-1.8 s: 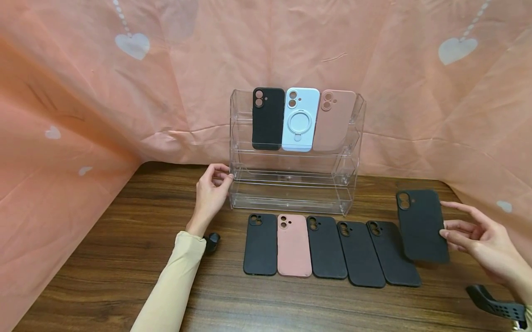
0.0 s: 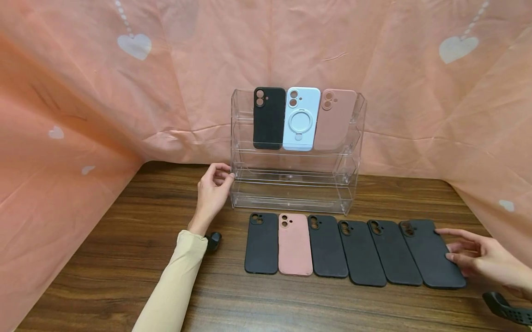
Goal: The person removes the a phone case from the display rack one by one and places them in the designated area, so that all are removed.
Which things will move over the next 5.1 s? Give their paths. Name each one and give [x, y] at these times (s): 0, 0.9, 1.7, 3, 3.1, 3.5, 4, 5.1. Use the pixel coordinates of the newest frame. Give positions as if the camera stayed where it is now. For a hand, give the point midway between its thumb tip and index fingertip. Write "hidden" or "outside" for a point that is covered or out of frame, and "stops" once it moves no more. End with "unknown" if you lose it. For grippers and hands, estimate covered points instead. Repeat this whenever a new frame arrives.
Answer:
left hand: [237, 172] [237, 172] [237, 170] [253, 121] [255, 119] [260, 115] [260, 110] [260, 110]
right hand: [445, 242] [443, 245] [427, 216] [368, 182] [367, 180] [359, 178] stops

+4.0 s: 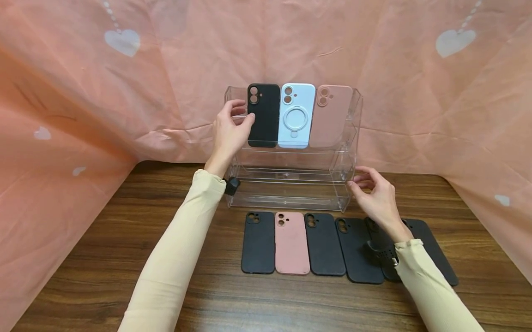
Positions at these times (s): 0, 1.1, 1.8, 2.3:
black phone case: [263, 115] [264, 116] [263, 114] [259, 104]

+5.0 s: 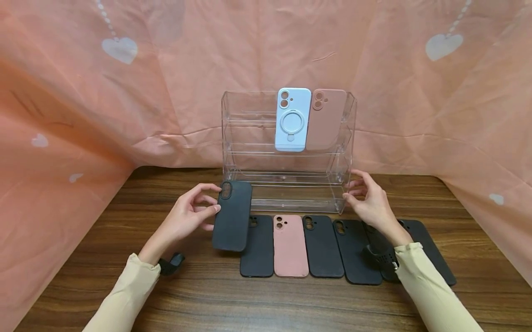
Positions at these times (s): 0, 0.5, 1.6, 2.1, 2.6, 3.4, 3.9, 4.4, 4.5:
black phone case: [232, 216] [223, 234] [225, 243] stops
left hand: [226, 200] [222, 216] [223, 226] [225, 226] [226, 229] [230, 206] [234, 190] [244, 173] [247, 169]

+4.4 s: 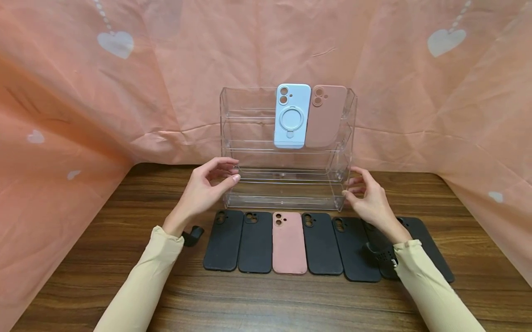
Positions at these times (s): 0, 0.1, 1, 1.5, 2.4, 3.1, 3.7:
left hand: [243, 171] [245, 167] [263, 136] [268, 119] [281, 115] stops

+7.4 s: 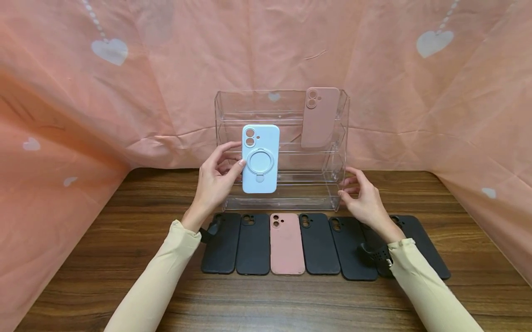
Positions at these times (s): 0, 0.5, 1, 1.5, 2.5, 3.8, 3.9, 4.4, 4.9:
light blue phone case with ring stand: [260, 159] [250, 172] [239, 184] [227, 197] [203, 211] [185, 234] [186, 236] [189, 239] [189, 240]
left hand: [248, 153] [240, 165] [228, 177] [216, 187] [193, 201] [181, 222] [182, 223] [185, 228] [187, 229]

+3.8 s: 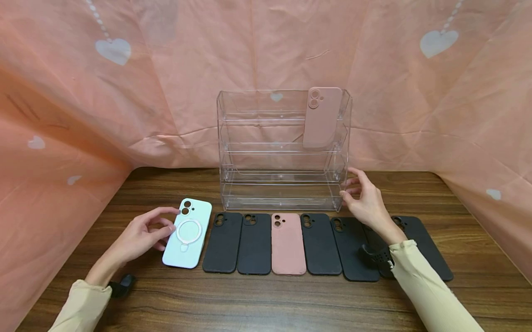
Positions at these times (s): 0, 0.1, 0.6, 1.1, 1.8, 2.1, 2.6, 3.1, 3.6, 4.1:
left hand: [183, 221] [184, 223] [187, 227] [188, 228] [191, 230] [191, 227] [203, 209] [214, 191] [228, 178] [247, 163]

